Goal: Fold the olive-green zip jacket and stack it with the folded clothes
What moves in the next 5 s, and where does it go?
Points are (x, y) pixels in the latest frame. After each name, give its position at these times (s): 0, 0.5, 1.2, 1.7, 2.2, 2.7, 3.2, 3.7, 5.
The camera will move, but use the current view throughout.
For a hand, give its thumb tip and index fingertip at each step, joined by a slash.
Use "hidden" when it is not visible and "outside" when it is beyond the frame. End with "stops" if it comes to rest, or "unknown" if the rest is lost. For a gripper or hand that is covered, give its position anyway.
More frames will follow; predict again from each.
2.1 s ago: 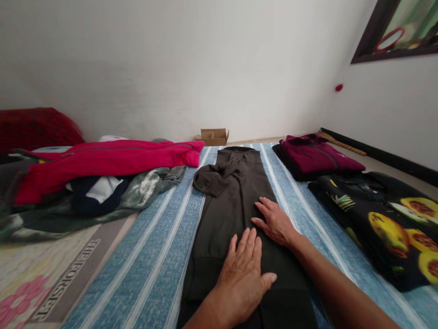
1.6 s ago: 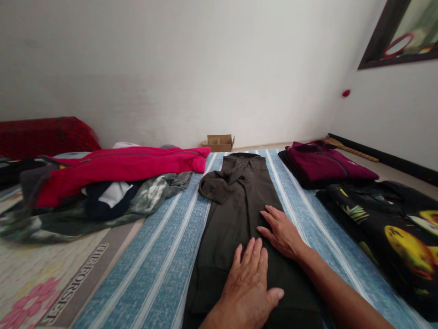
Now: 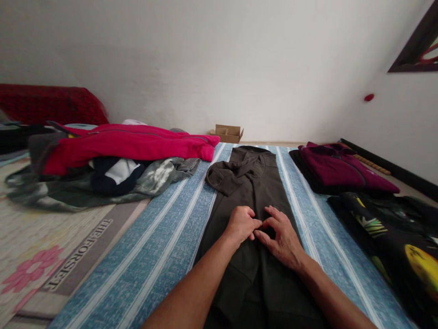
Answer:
olive-green zip jacket: (255, 221) (255, 221) (256, 222) (256, 221) (253, 219) (252, 214) (246, 212) (248, 210) (261, 212)
left hand: (260, 223)/(259, 218) (258, 221)/(260, 219) (258, 226)/(258, 215) (257, 226)/(259, 215) (258, 222)/(256, 212) (251, 215)/(251, 210) (224, 193)/(228, 188) (193, 151)/(192, 151) (279, 281)/(289, 274)
right hand: (257, 232)/(262, 230) (265, 229)/(262, 232) (267, 229)/(262, 232) (267, 229)/(262, 228) (264, 229)/(258, 220) (261, 229)/(256, 220) (260, 228)/(254, 221) (260, 227)/(254, 221) (283, 209)/(272, 208)

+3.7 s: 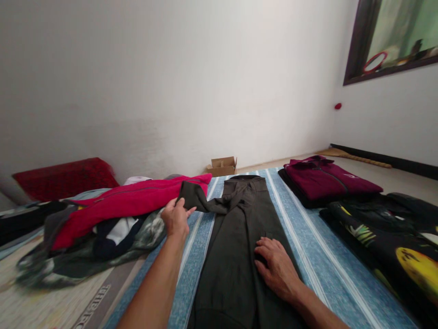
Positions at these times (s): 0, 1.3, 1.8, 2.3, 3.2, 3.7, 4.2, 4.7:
olive-green zip jacket: (244, 245) (248, 247) (249, 246) (251, 240) stops
left hand: (185, 198)/(184, 198) (272, 325)/(284, 314) (229, 216)/(230, 214) (236, 211)/(234, 207) stops
right hand: (258, 262)/(252, 256) (271, 238)/(264, 238) (272, 238)/(273, 229) (273, 240)/(276, 230) (244, 232)/(242, 235) (245, 231)/(246, 240) (248, 239)/(254, 247) unknown

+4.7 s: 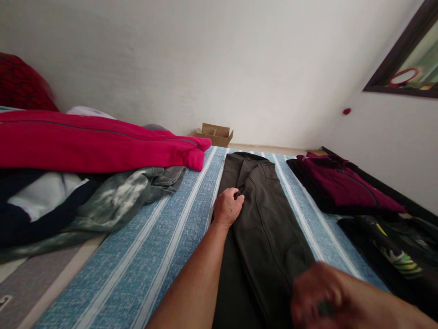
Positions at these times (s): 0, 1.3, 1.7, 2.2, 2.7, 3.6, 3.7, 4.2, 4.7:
olive-green zip jacket: (260, 236) (261, 229) (260, 229) (258, 225) stops
left hand: (242, 196)/(240, 191) (256, 201)/(253, 191) (257, 201)/(252, 211) (241, 202)/(233, 210) (241, 194)/(242, 186) (248, 204)/(251, 191) (248, 204)/(251, 191) (246, 201)/(250, 191) (245, 201)/(249, 191)

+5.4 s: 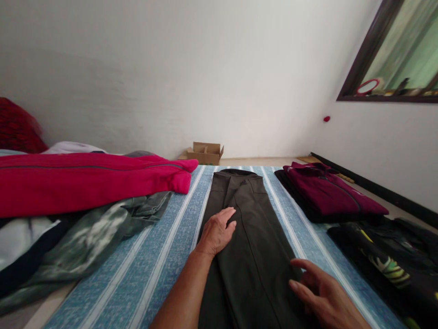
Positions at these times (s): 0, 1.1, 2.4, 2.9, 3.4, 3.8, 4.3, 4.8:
left hand: (233, 222)/(237, 210) (234, 221)/(237, 210) (233, 222)/(237, 211) (233, 222)/(237, 210) (233, 222)/(236, 210) (233, 222)/(236, 210) (230, 216)/(231, 206) (228, 216)/(229, 206)
right hand: (291, 279)/(286, 264) outside/(281, 290) outside/(292, 323) stops

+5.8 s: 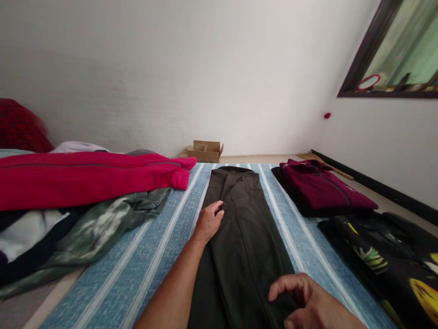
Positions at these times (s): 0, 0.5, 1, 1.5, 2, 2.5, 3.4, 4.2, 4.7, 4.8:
left hand: (222, 211)/(225, 201) (222, 210)/(225, 202) (221, 210)/(225, 203) (245, 209)/(241, 202) (252, 215)/(243, 203) (253, 215)/(243, 203) (273, 326)/(262, 282) unknown
right hand: outside/(273, 299) outside/(271, 302) outside/(269, 300) outside/(269, 297) outside/(270, 302) outside/(270, 303) outside/(276, 308) outside/(290, 313) outside/(291, 315) outside/(292, 317)

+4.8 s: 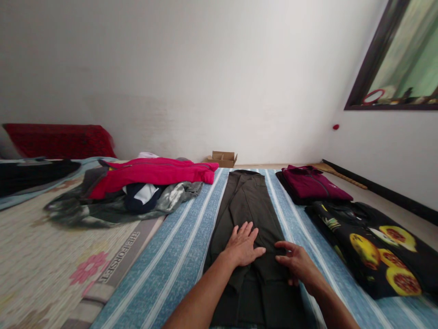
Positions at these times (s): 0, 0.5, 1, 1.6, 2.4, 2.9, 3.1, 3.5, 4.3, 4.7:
right hand: (275, 256)/(274, 246) (279, 259)/(277, 249) (280, 259)/(278, 250) (281, 260)/(279, 250) (281, 261)/(279, 252) (285, 257)/(285, 249) (270, 269)/(268, 264) (263, 315)/(262, 275) (282, 315)/(261, 287) (287, 303)/(264, 288)

